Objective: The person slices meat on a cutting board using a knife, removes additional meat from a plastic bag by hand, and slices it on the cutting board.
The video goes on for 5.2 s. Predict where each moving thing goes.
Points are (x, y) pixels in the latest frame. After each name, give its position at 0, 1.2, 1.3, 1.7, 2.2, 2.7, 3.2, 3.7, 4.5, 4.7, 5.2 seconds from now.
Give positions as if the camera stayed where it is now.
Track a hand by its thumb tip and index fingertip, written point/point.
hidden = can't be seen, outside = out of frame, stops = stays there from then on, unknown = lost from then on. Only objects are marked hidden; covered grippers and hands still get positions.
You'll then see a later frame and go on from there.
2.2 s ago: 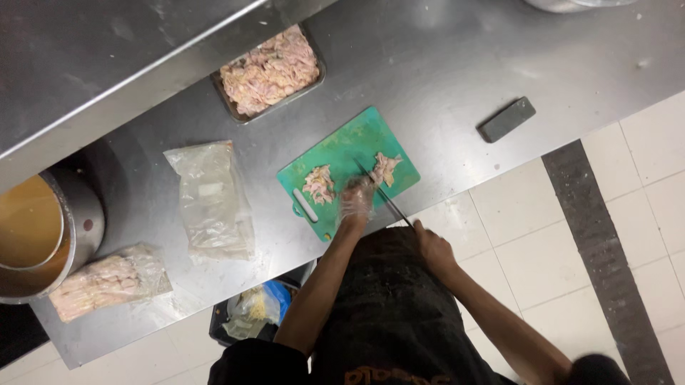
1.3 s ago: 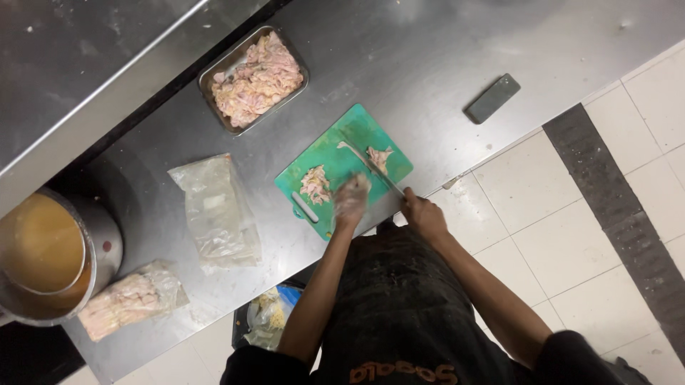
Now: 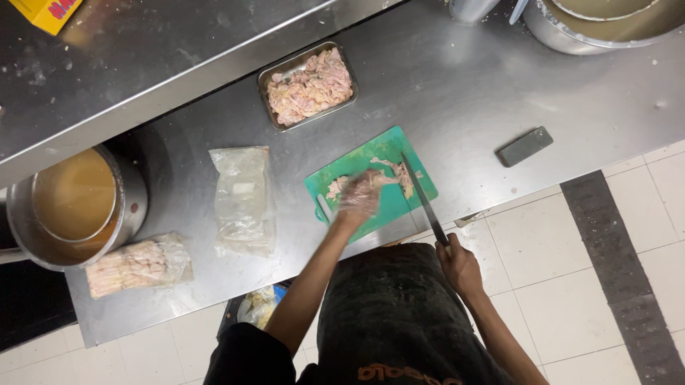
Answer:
long kitchen knife: (426, 206) (404, 210) (411, 224) (397, 188) (395, 224) (410, 240) (412, 235) (420, 197) (410, 220) (416, 223) (396, 207)
left hand: (374, 190)/(378, 191) (392, 195)/(385, 190) (392, 195)/(384, 188) (372, 206)/(365, 206) (382, 207)/(376, 212) (387, 207)/(376, 211) (364, 215)/(357, 207) (377, 203)/(376, 202) (373, 198)/(371, 206) (362, 204)/(359, 209) (385, 199)/(382, 202)
right hand: (437, 246)/(445, 241) (421, 245)/(425, 230) (432, 265)/(436, 250) (414, 228)/(420, 218) (417, 261)/(423, 249) (440, 281)/(443, 263) (444, 273)/(450, 267) (433, 232)/(441, 229) (427, 251)/(436, 248) (433, 255)/(441, 254) (412, 244)/(419, 227)

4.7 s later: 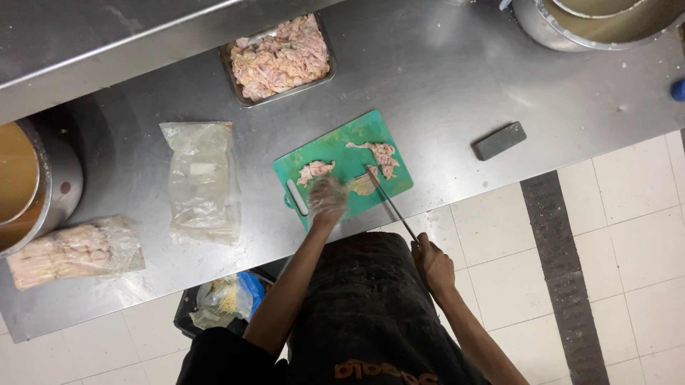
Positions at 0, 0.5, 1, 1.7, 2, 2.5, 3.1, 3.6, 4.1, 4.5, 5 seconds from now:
long kitchen knife: (397, 212) (376, 194) (397, 224) (383, 221) (371, 202) (375, 198) (405, 192) (390, 207) (397, 197) (383, 211) (398, 207)
clump of raw meat pieces: (315, 171) (315, 171) (315, 171) (315, 171) (315, 171) (315, 171) (315, 171) (312, 169) (338, 166) (331, 189) (337, 189)
left hand: (341, 191)/(338, 195) (364, 185)/(361, 189) (366, 185)/(358, 186) (358, 195)/(350, 190) (363, 194)/(353, 194) (357, 191)/(356, 189) (385, 181)/(375, 174) (321, 165)/(310, 150) (344, 162)/(344, 175) (337, 200)/(346, 187) (340, 174)/(328, 179)
right hand: (413, 244)/(420, 243) (391, 232)/(398, 215) (416, 260)/(424, 249) (405, 258)/(412, 251) (387, 232)/(395, 222) (401, 237)/(409, 223) (420, 230)/(429, 227) (411, 241)/(418, 237) (408, 235)/(416, 232) (404, 241)/(410, 236) (411, 242)/(420, 239)

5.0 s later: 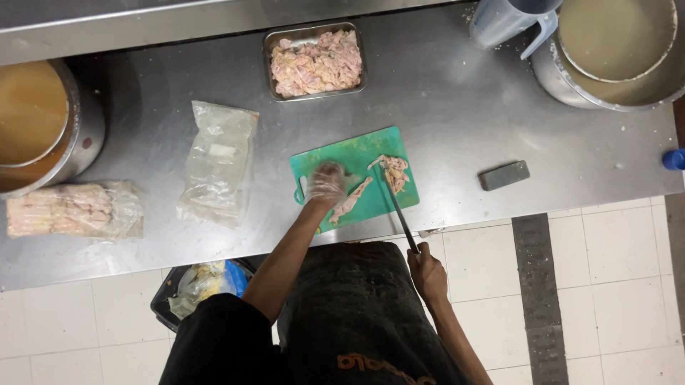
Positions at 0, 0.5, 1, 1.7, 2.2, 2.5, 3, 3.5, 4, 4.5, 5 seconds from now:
long kitchen knife: (401, 218) (413, 226) (403, 224) (397, 230) (408, 238) (413, 214) (395, 216) (403, 208) (384, 212) stops
clump of raw meat pieces: (347, 190) (356, 185) (325, 187) (325, 187) (325, 187) (325, 187) (333, 174) (364, 171) (355, 189) (363, 182) (364, 186)
left hand: (350, 178)/(336, 182) (350, 187)/(348, 177) (352, 196)/(356, 181) (373, 195)/(374, 187) (377, 188)/(360, 182) (386, 183)/(375, 177) (335, 177)/(329, 175) (368, 172)/(362, 177) (346, 199)/(349, 190) (360, 185)/(354, 187) (356, 187)/(352, 184)
right hand: (409, 253)/(418, 251) (423, 266)/(430, 266) (414, 262)/(421, 258) (411, 266)/(417, 261) (424, 275)/(432, 273) (420, 250)/(426, 251) (408, 254)/(415, 249) (415, 239)/(424, 236) (405, 241)/(410, 236) (400, 249)/(409, 245) (399, 250)/(408, 236)

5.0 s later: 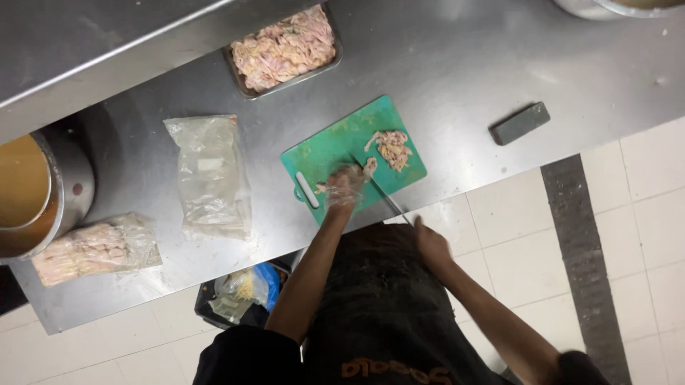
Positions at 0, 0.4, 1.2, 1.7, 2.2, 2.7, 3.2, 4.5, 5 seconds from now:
long kitchen knife: (386, 197) (386, 171) (378, 190) (398, 198) (408, 203) (427, 187) (406, 200) (421, 179) (405, 208)
clump of raw meat pieces: (364, 171) (360, 175) (374, 180) (386, 174) (377, 177) (388, 165) (378, 174) (364, 183) (387, 176)
left hand: (356, 173)/(352, 170) (364, 174)/(359, 176) (366, 181)/(364, 185) (380, 177)/(376, 180) (360, 178)/(358, 170) (390, 175)/(384, 163) (366, 179)/(356, 186) (363, 186)/(358, 185) (381, 171)/(375, 167)
right hand: (409, 232)/(417, 216) (403, 205)/(412, 196) (395, 225)/(406, 212) (418, 236)/(427, 220) (423, 237)/(434, 235) (430, 229)/(441, 231) (420, 240)/(429, 237) (426, 212)/(440, 215) (419, 246)/(429, 243)

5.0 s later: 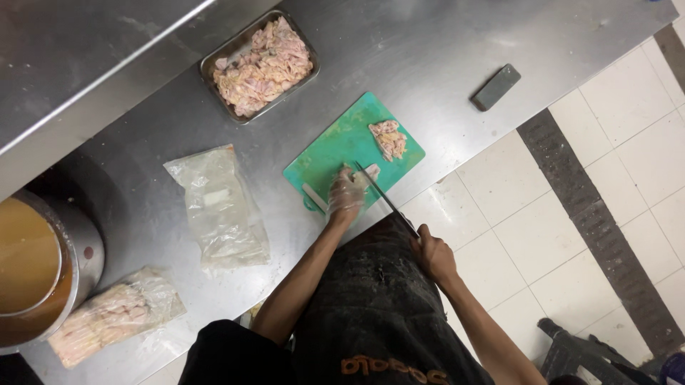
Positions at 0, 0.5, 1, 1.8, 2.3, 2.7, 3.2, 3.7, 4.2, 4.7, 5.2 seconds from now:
long kitchen knife: (390, 203) (388, 213) (394, 214) (402, 155) (389, 172) (386, 178) (351, 125) (337, 41) (413, 152) (348, 124) (353, 160)
empty clear plastic bag: (221, 207) (221, 207) (221, 207) (221, 207) (221, 207) (221, 207) (221, 207) (221, 207) (221, 207) (221, 207) (155, 236)
pile of sliced meat strips: (390, 140) (390, 140) (390, 140) (390, 140) (341, 161) (357, 155) (327, 108) hidden hidden hidden hidden
left hand: (358, 172)/(353, 170) (360, 183)/(359, 183) (357, 177)/(356, 178) (350, 174)/(343, 161) (352, 171)/(336, 130) (358, 140)/(356, 142) (332, 97)/(338, 106) (221, 23)/(224, 26) (303, 13)/(291, 4) (253, 171)/(223, 163) (208, 241)/(197, 246)
right hand: (411, 239)/(420, 234) (404, 244)/(413, 240) (412, 248)/(424, 240) (416, 181)/(426, 179) (407, 206)/(418, 203) (397, 217)/(405, 207) (362, 163)/(372, 150) (342, 70)/(356, 63) (408, 186)/(420, 188) (367, 164)/(376, 147) (370, 190)/(376, 170)

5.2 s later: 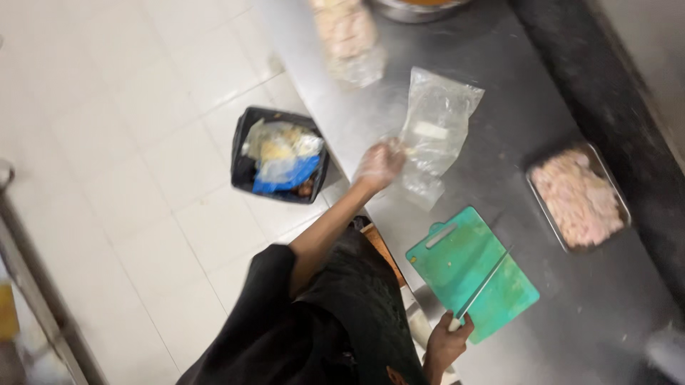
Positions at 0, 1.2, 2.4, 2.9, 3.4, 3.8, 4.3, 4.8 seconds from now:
long kitchen knife: (477, 293) (439, 245) (346, 212) (465, 192) (477, 144) (486, 152) (481, 139) (461, 110)
plastic bag of raw meat: (348, 34) (293, 3) (395, 88) (410, 107) (426, 141) (420, 151) (412, 154) (405, 127)
left hand: (396, 152)/(389, 139) (323, 30)/(326, 22) (400, 62)/(400, 61) (419, 89)/(425, 88) (425, 133)/(438, 134) (430, 143)/(446, 141) (409, 135)/(425, 119) (414, 129)/(418, 121)
right hand: (451, 311)/(467, 314) (411, 255)/(423, 261) (350, 228)/(348, 212) (422, 197)/(447, 199) (425, 141)/(462, 147) (450, 162)/(474, 163) (447, 154)/(472, 152) (433, 124)/(447, 127)

